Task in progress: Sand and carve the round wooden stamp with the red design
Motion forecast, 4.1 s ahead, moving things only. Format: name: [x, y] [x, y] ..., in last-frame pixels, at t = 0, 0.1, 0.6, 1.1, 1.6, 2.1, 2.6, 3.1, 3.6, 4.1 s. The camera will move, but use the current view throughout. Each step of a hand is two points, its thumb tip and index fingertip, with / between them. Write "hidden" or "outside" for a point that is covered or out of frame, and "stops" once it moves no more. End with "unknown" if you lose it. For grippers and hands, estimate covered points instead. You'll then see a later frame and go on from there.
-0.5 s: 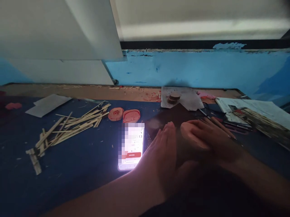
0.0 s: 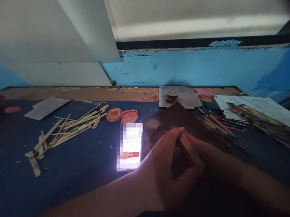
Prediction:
round wooden stamp with red design: [188, 148] [189, 149] [183, 143] [183, 130] [185, 133] [187, 132] [193, 128] [190, 128] [189, 134] [181, 147]
left hand: [197, 169]/[184, 131] [198, 169]/[185, 132] [182, 157]/[188, 135] [179, 139]/[173, 134] [184, 141]/[188, 134] [186, 142]/[194, 151] [187, 172]/[179, 142] [190, 177]/[171, 138] [190, 176]/[172, 137] [190, 174]/[174, 138]
right hand: [185, 142]/[172, 138] [185, 147]/[172, 135] [188, 138]/[173, 142] [197, 121]/[185, 128] [188, 137]/[184, 131] [190, 127]/[186, 125] [187, 130]/[186, 120] [181, 131]/[179, 130] [185, 143]/[178, 128] [184, 151]/[176, 144]

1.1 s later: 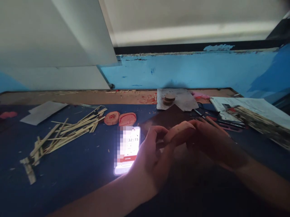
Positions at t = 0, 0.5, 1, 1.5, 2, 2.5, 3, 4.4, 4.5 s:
round wooden stamp with red design: [179, 133] [181, 136] [183, 134] [190, 130] [187, 130] [186, 136] [179, 149] [183, 142] [188, 126]
left hand: [175, 141]/[170, 136] [180, 143]/[184, 136] [182, 144]/[191, 153] [185, 174]/[177, 144] [188, 179]/[170, 140] stops
right hand: [193, 123]/[181, 130] [184, 139]/[181, 133] [187, 129]/[183, 127] [184, 132]/[183, 122] [179, 133]/[177, 132] [183, 145]/[175, 130] [181, 153]/[174, 146] [182, 144]/[175, 133] [183, 143]/[178, 132]

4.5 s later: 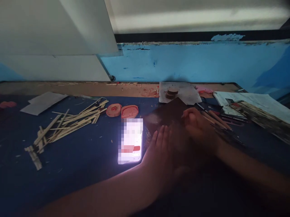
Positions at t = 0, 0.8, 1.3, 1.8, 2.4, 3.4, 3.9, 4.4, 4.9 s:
round wooden stamp with red design: [192, 120] [198, 131] [201, 147] [205, 154] [201, 167] hidden hidden [199, 136] [200, 129]
left hand: [189, 169]/[173, 134] [187, 159]/[172, 131] [193, 183]/[183, 135] [196, 187]/[183, 136] [192, 182]/[183, 136] [197, 188]/[184, 135] [197, 185]/[179, 132] [200, 189]/[180, 133] [201, 189]/[180, 132]
right hand: [186, 136]/[180, 126] [187, 136]/[194, 125] [184, 150]/[195, 144] [189, 155]/[200, 150] [191, 163]/[202, 155] unknown

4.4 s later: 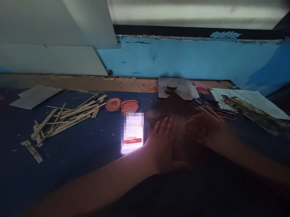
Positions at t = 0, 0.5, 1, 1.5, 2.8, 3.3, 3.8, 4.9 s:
round wooden stamp with red design: [196, 127] [197, 122] [164, 126] [156, 121] [160, 123] [167, 128] [158, 122] [166, 125]
left hand: [197, 172]/[178, 125] [198, 172]/[178, 125] [208, 195]/[201, 141] [206, 204]/[203, 147] [199, 178]/[197, 160] unknown
right hand: [190, 129]/[191, 122] [190, 121]/[192, 113] [158, 126]/[158, 119] [154, 123]/[154, 120] [157, 127]/[154, 119] [161, 128]/[158, 119] [156, 126]/[154, 118] [160, 127]/[158, 119]

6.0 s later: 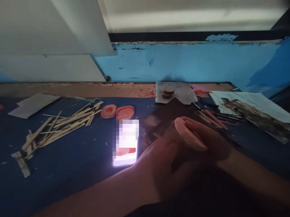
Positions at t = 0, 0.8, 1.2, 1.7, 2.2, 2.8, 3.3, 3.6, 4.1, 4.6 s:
round wooden stamp with red design: [189, 135] [189, 129] [194, 135] [194, 139] [192, 138] [189, 137] [186, 133] [179, 128] [176, 131] [176, 130]
left hand: [199, 166]/[206, 157] [181, 146]/[182, 142] [178, 145]/[184, 132] [180, 149]/[184, 132] [181, 139]/[181, 138] [192, 149]/[197, 146] [194, 167]/[200, 171] [201, 207]/[210, 167] [211, 214]/[214, 182] [205, 215]/[209, 172]
right hand: [181, 122]/[181, 126] [201, 114]/[182, 136] [200, 149]/[181, 128] [197, 155]/[178, 126] [194, 163]/[182, 121] [182, 155]/[179, 120] [184, 144]/[172, 126] [177, 138]/[169, 129] [174, 139]/[166, 131] [174, 139]/[165, 131]

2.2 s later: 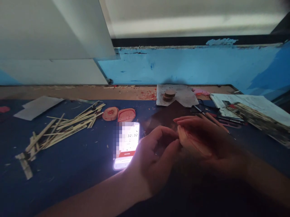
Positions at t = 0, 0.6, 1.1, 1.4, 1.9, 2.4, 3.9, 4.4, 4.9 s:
round wooden stamp with red design: [193, 142] [190, 140] [186, 137] [180, 131] [177, 134] [177, 133] stops
left hand: [181, 142]/[181, 141] [193, 153]/[198, 150] [195, 172]/[202, 175] [202, 213]/[212, 172] outside/[216, 187] outside/[211, 176] unknown
right hand: [195, 168]/[183, 124] [183, 158]/[179, 123] [184, 147]/[172, 129] [177, 141]/[169, 132] [175, 142]/[166, 134] [174, 142]/[166, 134] [174, 144]/[164, 136] stops

